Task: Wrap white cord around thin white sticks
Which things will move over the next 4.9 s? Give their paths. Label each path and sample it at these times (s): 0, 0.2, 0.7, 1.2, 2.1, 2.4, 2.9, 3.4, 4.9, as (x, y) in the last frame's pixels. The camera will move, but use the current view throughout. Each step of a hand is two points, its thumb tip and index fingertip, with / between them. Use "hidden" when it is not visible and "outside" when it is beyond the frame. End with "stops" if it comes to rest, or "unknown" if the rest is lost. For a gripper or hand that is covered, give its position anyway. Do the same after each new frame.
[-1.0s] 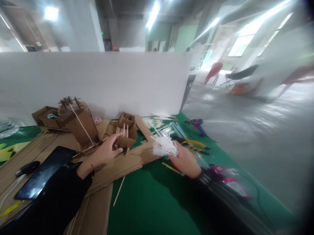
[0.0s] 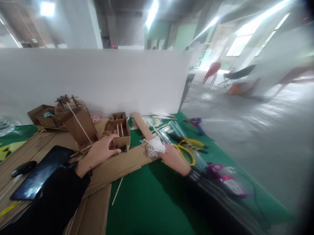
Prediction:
tangled white cord: (156, 147) (158, 147) (158, 147) (157, 147) (155, 144) (157, 142) (149, 150) stops
thin stick wrapped in white cord: (151, 144) (153, 142) (153, 143) (152, 143) (150, 140) (153, 136) (143, 150) stops
left hand: (120, 149)/(119, 137) (120, 147)/(117, 135) (121, 151)/(120, 141) (120, 151)/(120, 140) (119, 156)/(122, 139) (120, 156)/(123, 141) stops
right hand: (159, 150)/(158, 148) (159, 149)/(157, 143) (158, 149)/(156, 144) (158, 148)/(157, 145) (158, 145)/(156, 144) (161, 146)/(159, 141) (156, 156)/(151, 151) stops

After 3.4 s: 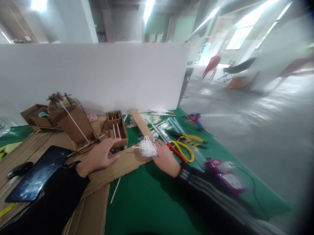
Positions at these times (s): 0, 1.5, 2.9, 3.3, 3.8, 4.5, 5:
tangled white cord: (148, 148) (148, 148) (149, 159) stops
thin stick wrapped in white cord: (141, 148) (141, 148) (144, 155) (142, 157) (136, 157) (138, 172) (134, 164)
left hand: (120, 154)/(122, 139) (120, 155)/(120, 137) (141, 154)/(137, 152) (140, 154)/(141, 154) (126, 144)/(130, 149) (134, 148)/(138, 157) (144, 165)/(143, 160)
right hand: (154, 152)/(150, 148) (154, 152)/(150, 149) (148, 167)/(145, 159) (148, 163)/(144, 158) (151, 151)/(146, 156) (151, 148)/(152, 160) (156, 143)/(162, 162)

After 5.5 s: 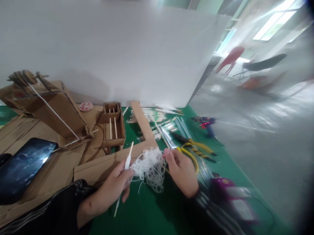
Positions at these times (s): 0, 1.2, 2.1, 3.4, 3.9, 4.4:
tangled white cord: (150, 168) (145, 170) (147, 170) (145, 173) (145, 180) (144, 183)
thin stick wrapped in white cord: (126, 173) (125, 177) (126, 181) (120, 169) (125, 174) (127, 174)
left hand: (133, 169)/(135, 165) (134, 173)/(132, 174) (133, 181)/(131, 179) (127, 167)/(128, 174) (133, 186)/(135, 181) (134, 182)/(133, 179)
right hand: (166, 150)/(168, 161) (150, 185)/(150, 193) (144, 184)/(142, 186) (152, 182)/(146, 184) (145, 184)/(145, 188) (148, 179)/(148, 183)

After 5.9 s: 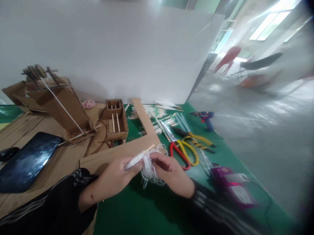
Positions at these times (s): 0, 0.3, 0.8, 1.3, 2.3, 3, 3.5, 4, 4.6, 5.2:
tangled white cord: (151, 168) (149, 168) (148, 165) (148, 172) (148, 170) (145, 170) (146, 170) (145, 172) (146, 165) (146, 167)
thin stick wrapped in white cord: (132, 163) (131, 165) (129, 161) (131, 162) (132, 166) (129, 165) (129, 165) (131, 167) stops
left hand: (143, 164)/(144, 171) (144, 168)/(148, 167) (142, 160)/(144, 160) (142, 159)/(140, 164) (143, 165)/(148, 161) (143, 164)/(146, 169) (143, 164)/(141, 169) (142, 166)/(144, 173) (144, 169)/(140, 180) (145, 172)/(148, 167)
right hand: (150, 165)/(147, 162) (149, 166)/(151, 159) (150, 165)/(151, 163) (149, 170)/(148, 169) (149, 166)/(142, 160) (144, 174)/(148, 165) (149, 170)/(148, 170) (149, 175)/(139, 166) (149, 176)/(141, 161) (153, 168)/(153, 159)

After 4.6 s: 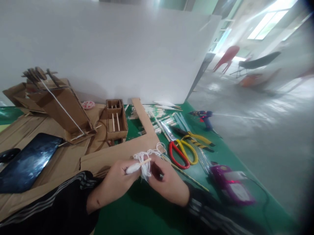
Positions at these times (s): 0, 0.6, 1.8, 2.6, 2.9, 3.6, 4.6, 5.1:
tangled white cord: (145, 164) (146, 166) (156, 174) (159, 169) (159, 167) (153, 170) (138, 168) (134, 164)
thin stick wrapped in white cord: (131, 169) (132, 168) (139, 163) (139, 162) (137, 159) (137, 167) (143, 157) (173, 140)
left hand: (143, 168)/(140, 179) (145, 171)/(148, 166) (134, 164)/(139, 172) (136, 160)/(129, 170) (134, 157)/(129, 168) (136, 165)/(129, 174) (113, 153)/(110, 159) (103, 159)/(108, 153)
right hand: (148, 174)/(140, 160) (152, 167)/(152, 158) (157, 165)/(144, 169) (165, 153)/(150, 149) (161, 156)/(153, 151) (146, 170)/(145, 174) (161, 163)/(156, 160) (183, 150)/(180, 157)

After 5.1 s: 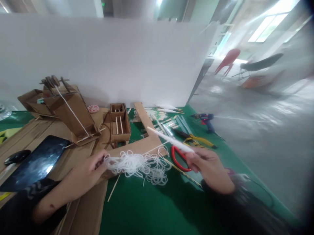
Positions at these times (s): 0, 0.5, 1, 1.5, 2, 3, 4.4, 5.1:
tangled white cord: (137, 166) (145, 180) (142, 175) (141, 176) (139, 177) (144, 173) (150, 177) (144, 177)
thin stick wrapped in white cord: (174, 142) (151, 156) (144, 143) (145, 144) (140, 148) (140, 151) (143, 162) (144, 154)
left hand: (108, 160)/(112, 154) (146, 151)/(152, 153) (138, 143)/(141, 142) (139, 149)/(143, 141) (140, 149)/(146, 146) (141, 152)/(148, 149) (148, 167)/(154, 170) (144, 154)/(151, 165)
right hand: (185, 151)/(182, 159) (162, 161)/(157, 158) (167, 154)/(164, 156) (169, 154)/(164, 154) (161, 160)/(161, 160) (165, 159)/(163, 162) (153, 160)/(149, 163) (226, 157)/(220, 146)

